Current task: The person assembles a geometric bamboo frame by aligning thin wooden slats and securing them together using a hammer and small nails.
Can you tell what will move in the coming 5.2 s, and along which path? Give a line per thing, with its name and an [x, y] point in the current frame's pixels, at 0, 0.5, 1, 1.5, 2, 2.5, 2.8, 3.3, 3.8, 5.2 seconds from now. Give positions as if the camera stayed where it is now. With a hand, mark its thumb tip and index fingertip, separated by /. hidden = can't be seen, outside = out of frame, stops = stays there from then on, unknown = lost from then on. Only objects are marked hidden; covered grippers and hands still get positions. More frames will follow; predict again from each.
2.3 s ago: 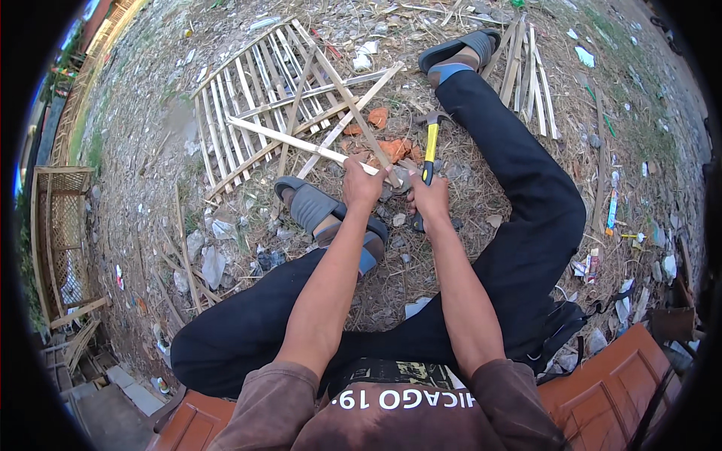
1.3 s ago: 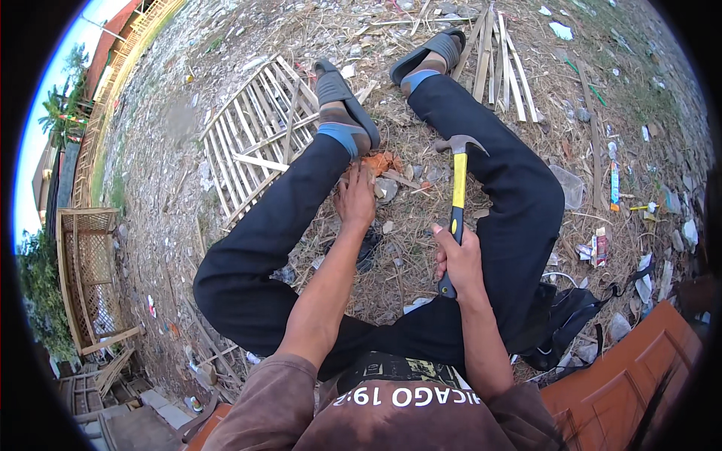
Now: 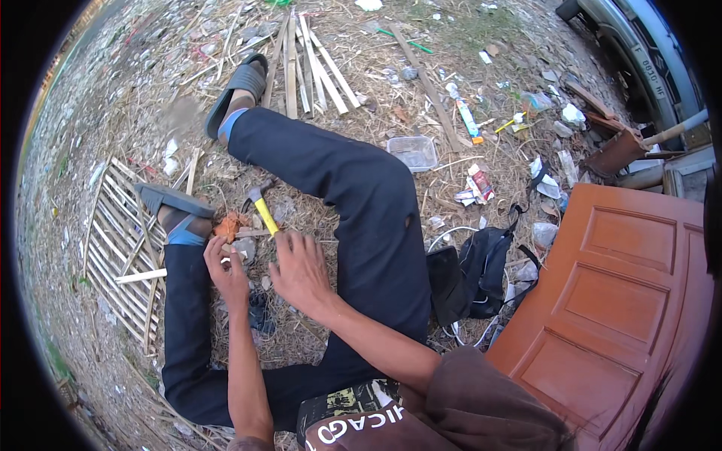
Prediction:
left hand: [231, 250]/[225, 239] [175, 263]/[172, 254] [182, 273]/[180, 264] [183, 273]/[181, 265] [187, 274]/[187, 268] [189, 275]/[189, 270] [192, 272]/[187, 263] [266, 303]/[262, 288] [259, 298]/[256, 292] [273, 310]/[267, 305]
right hand: [277, 254]/[284, 233] [416, 151]/[413, 148] [403, 149]/[400, 151] [398, 158]/[397, 153] [405, 153]/[403, 149] [398, 159]/[401, 152] [393, 128]/[394, 129] [262, 299]/[265, 300] [264, 289]/[266, 290] [276, 289]/[275, 278]

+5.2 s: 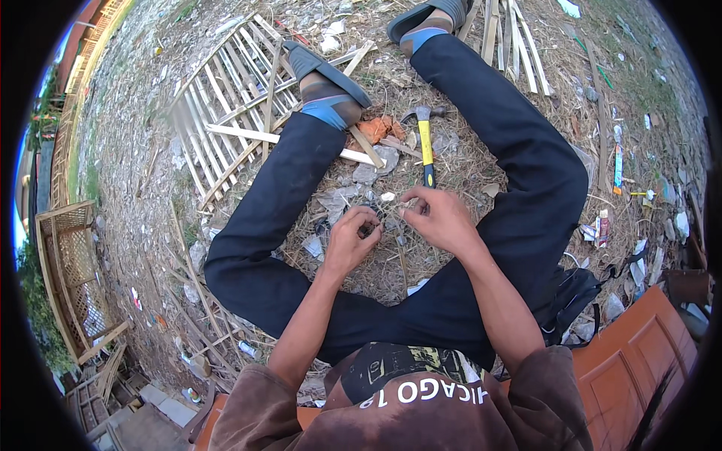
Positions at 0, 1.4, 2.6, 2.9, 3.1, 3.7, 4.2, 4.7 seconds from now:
claw hammer with yellow and black handle: [428, 162] [428, 162] [425, 196] [452, 178] [462, 174] [429, 190] [422, 198] [418, 200]
small metal nail: hidden [376, 172] [381, 159] stops
left hand: [379, 230]/[375, 222] [372, 175]/[369, 169] [378, 159]/[374, 153] stops
right hand: [405, 213]/[408, 202] [404, 185]/[407, 192] [426, 220]/[430, 221] [447, 199]/[444, 207] [454, 195]/[454, 198] [431, 212]/[438, 208] [424, 218]/[432, 214] [421, 220]/[429, 216]

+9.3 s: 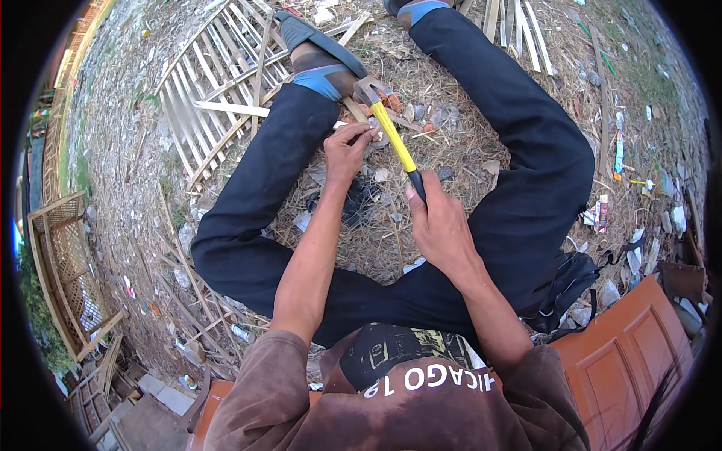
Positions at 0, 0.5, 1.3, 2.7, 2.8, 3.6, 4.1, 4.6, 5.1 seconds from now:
claw hammer with yellow and black handle: [411, 169] [414, 177] [413, 177] [416, 163] [414, 179] [412, 186] [418, 176] [417, 177] [409, 184]
left hand: [372, 132]/[368, 127] [375, 133]/[370, 129] [378, 133]/[374, 127] [374, 134]/[370, 129] [376, 135]/[372, 130] [377, 133]/[373, 129] [380, 139]/[371, 124] [380, 154]/[364, 120] [378, 153]/[366, 122]

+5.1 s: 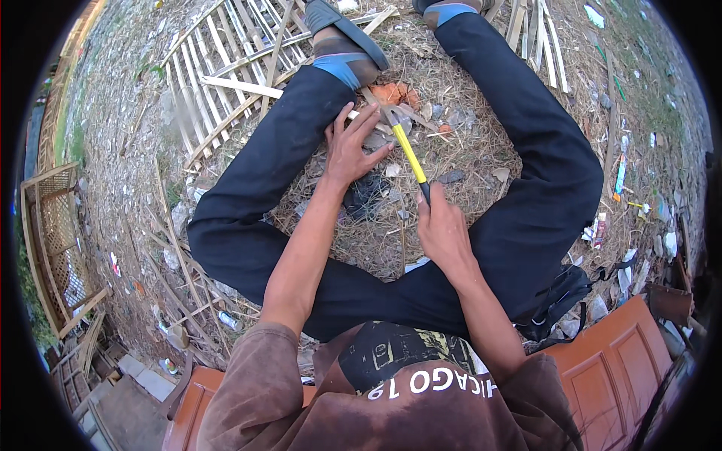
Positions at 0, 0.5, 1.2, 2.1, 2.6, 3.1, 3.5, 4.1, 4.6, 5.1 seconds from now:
claw hammer with yellow and black handle: [422, 182] [428, 169] [425, 177] [427, 169] [432, 172] [419, 175] [439, 162] [437, 161] [425, 171] [440, 164]
star-shaped bamboo slat frame: [284, 58] [284, 58] [284, 58] [284, 58] [284, 58] [284, 58] [284, 58] [309, 50] [310, 49] [308, 43]
left hand: [388, 147]/[380, 114] [388, 147]/[380, 113] [389, 147]/[380, 113] [387, 148]/[379, 113] [387, 146]/[380, 112] [381, 147]/[375, 113] [376, 143]/[361, 104] [373, 135]/[359, 105] [383, 144]/[365, 108] [375, 128]/[358, 97]
right hand: [422, 195]/[432, 194] [425, 194]/[435, 191] [425, 195]/[434, 194] [421, 194]/[430, 192] [423, 192]/[432, 193] [415, 192]/[424, 191] [430, 183]/[436, 186] [422, 179]/[427, 188] [417, 196]/[427, 193] [428, 183]/[436, 186]

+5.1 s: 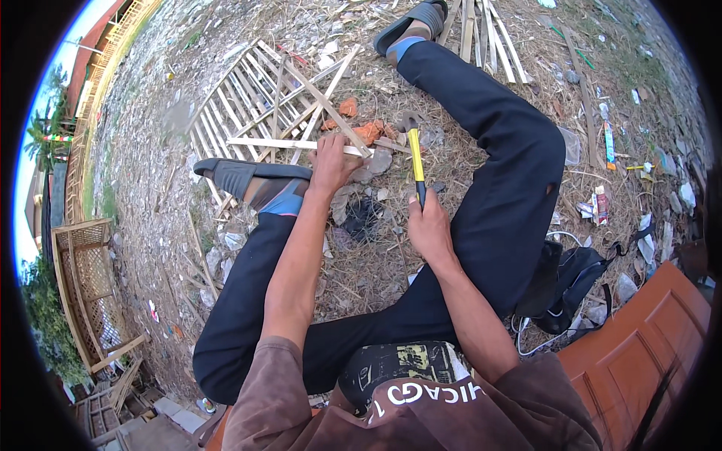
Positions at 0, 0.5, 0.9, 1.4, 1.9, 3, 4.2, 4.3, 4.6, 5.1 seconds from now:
claw hammer with yellow and black handle: [420, 180] [412, 183] [416, 180] [411, 184] [414, 183] [408, 189] stops
star-shaped bamboo slat frame: [299, 104] [281, 83] [248, 75] [203, 80] [221, 101] [205, 89] [213, 70] [214, 71] [234, 81] [234, 85]
left hand: [366, 164]/[348, 141] [319, 104]/[315, 96] [226, 45]/[224, 59] [131, 10]/[130, 31] [136, 36]/[129, 63] [129, 36]/[129, 59] [178, 53]/[173, 55] [182, 57]/[177, 56] [176, 62]/[173, 69] [117, 53]/[128, 76]
right hand: [412, 199]/[421, 201] [405, 199]/[412, 203] [405, 197]/[412, 203] [397, 202]/[410, 207] [400, 204]/[410, 208] [394, 210]/[405, 213] stops

